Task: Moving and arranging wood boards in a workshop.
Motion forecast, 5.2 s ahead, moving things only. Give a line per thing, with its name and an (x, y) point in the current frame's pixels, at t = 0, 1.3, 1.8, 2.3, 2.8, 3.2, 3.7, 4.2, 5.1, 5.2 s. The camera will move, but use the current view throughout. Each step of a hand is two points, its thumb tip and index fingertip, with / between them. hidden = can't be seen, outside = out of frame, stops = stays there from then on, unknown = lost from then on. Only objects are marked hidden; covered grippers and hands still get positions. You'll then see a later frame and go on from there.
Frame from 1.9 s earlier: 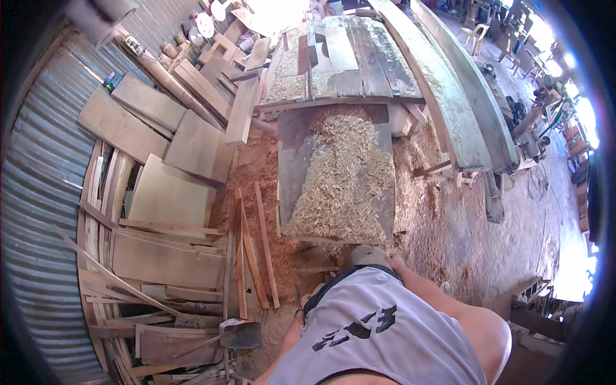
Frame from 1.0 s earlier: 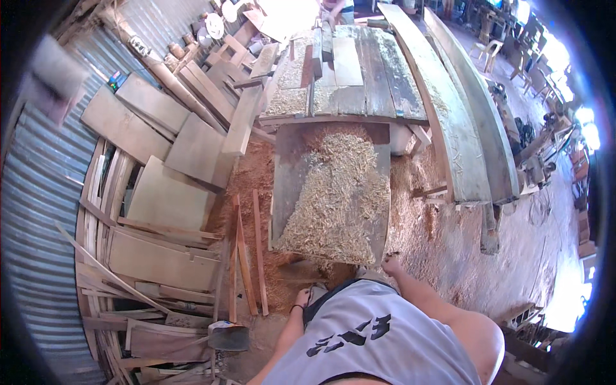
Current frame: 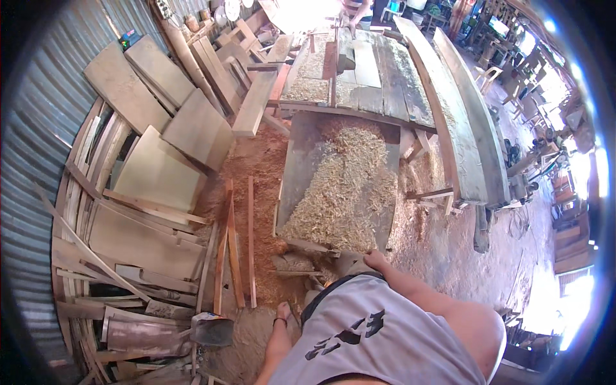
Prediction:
narrow grey wooden plank: (346, 46) (346, 46) (346, 46) (346, 46) (346, 46) (346, 46) (365, 74) stops
left hand: (292, 298)/(294, 299) (324, 257)/(325, 257) (317, 270)/(318, 272) (319, 271)/(320, 273) (321, 270)/(323, 273) (322, 269)/(323, 270) (320, 276)/(320, 278) (324, 270)/(324, 271) stops
right hand: (369, 254)/(370, 253) (381, 231)/(379, 232) (371, 231)/(370, 232) (368, 228)/(367, 230) (370, 208)/(373, 212) (367, 137)/(369, 145) (359, 93)/(373, 104) (357, 102)/(375, 106) (357, 114)/(371, 117) (356, 115)/(369, 118)

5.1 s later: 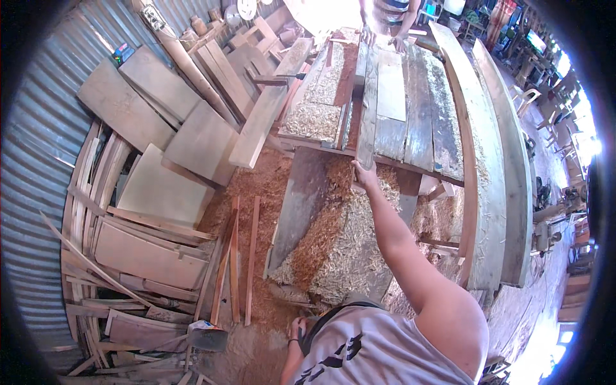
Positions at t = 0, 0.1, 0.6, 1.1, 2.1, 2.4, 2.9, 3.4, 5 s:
narrow grey wooden plank: (369, 104) (372, 105) (372, 115) (374, 123) (383, 141) (380, 200) (338, 297) (341, 295) (437, 58)
left hand: (304, 314)/(304, 314) (304, 314)/(305, 314) (304, 314)/(305, 313) (303, 314)/(304, 311) (304, 308)/(306, 307) (311, 292)/(316, 294) (328, 286)/(345, 293) (330, 294)/(332, 288) (282, 333)/(281, 336)
right hand: (356, 158)/(375, 159) (354, 160)/(372, 160) (353, 168)/(370, 166) (354, 176)/(373, 172) (358, 197)/(380, 193) (345, 250)/(371, 243) (327, 316)/(352, 305) (392, 362)/(402, 356) (374, 280)/(378, 275)

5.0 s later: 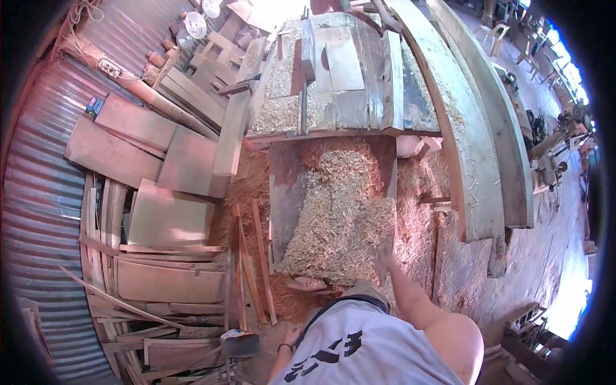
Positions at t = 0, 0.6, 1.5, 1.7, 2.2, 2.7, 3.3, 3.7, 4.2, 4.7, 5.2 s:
left hand: (300, 323)/(300, 327) (306, 285)/(308, 287) (302, 324)/(303, 324) (307, 308)/(309, 307) (304, 309)/(304, 309) (305, 312)/(305, 312) stops
right hand: (378, 252)/(381, 246) (379, 263)/(380, 263) (362, 273)/(364, 272) stops

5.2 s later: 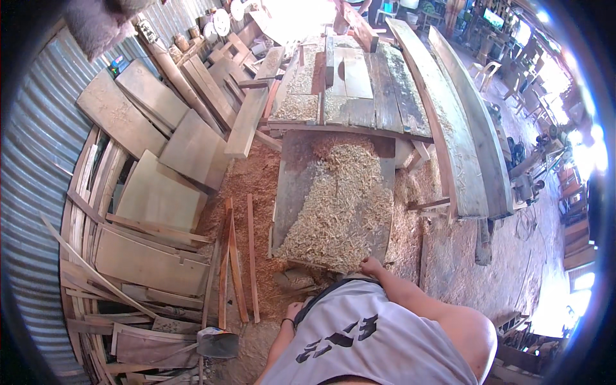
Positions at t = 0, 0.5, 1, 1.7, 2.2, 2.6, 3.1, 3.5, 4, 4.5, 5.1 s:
right hand: (360, 261)/(361, 261) (362, 263)/(363, 263) (366, 264)/(366, 264) (369, 264)/(369, 264) (366, 265)/(366, 265) (363, 265)/(364, 265) (362, 264)/(364, 264) (367, 267)/(367, 267) (371, 270)/(372, 269) (369, 268)/(371, 268) (368, 264)/(369, 264)

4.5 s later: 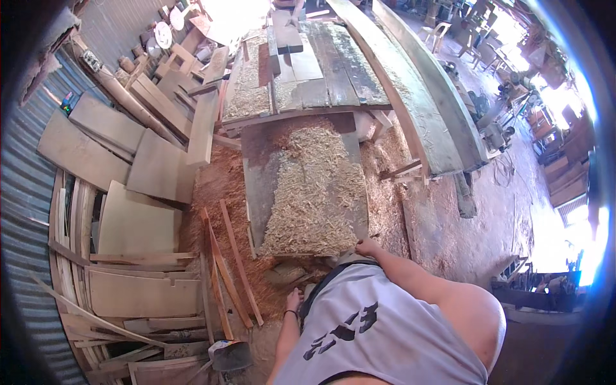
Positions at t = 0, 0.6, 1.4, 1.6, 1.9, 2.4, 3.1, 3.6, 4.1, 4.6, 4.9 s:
wider brown sawn board: (288, 32) (288, 32) (288, 32) (288, 32) (288, 32) (288, 32) (288, 32) (288, 32) (307, 51) (310, 58) (309, 58)
left hand: (296, 284)/(302, 288) (295, 288)/(300, 292) (294, 288)/(298, 292) (294, 287)/(298, 291) (295, 286)/(299, 290) (297, 290)/(299, 293) (299, 282)/(300, 285) (299, 281)/(302, 284) (300, 268)/(303, 270) (288, 198)/(290, 201) (295, 150)/(295, 156)
right hand: (357, 245)/(359, 244) (355, 241)/(356, 241) (350, 240)/(351, 240) (351, 240)/(352, 239) (350, 239)/(351, 238) (349, 239)/(350, 239) (350, 234)/(350, 234) (345, 188)/(349, 193) (328, 108)/(332, 115) (320, 106)/(327, 107) (323, 114)/(328, 113)

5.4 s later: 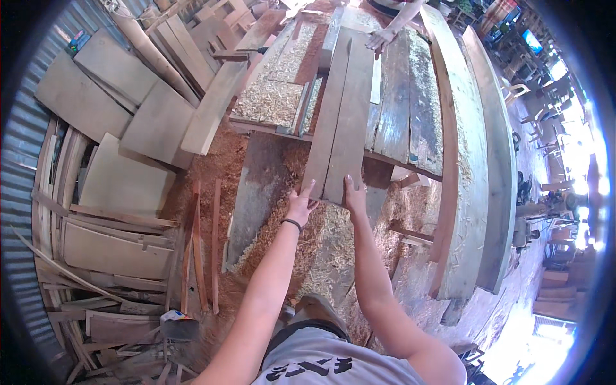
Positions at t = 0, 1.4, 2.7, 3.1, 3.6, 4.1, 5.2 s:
narrow brown sawn board: (328, 112) (286, 229) (413, 221) (460, 148) (452, 132) stops
wider brown sawn board: (353, 117) (377, 15) stops
left hand: (311, 180)/(307, 182) (237, 328)/(241, 327) (314, 268)/(316, 263) (264, 295)/(265, 297) (260, 334)/(263, 337) (253, 301)/(255, 304) (253, 323)/(254, 323)
right hand: (348, 174)/(355, 171) (368, 226)/(350, 219) (344, 258)/(330, 260) (424, 192)/(420, 186) (319, 287)/(329, 275) (336, 269)/(337, 269) (318, 287)/(321, 284)

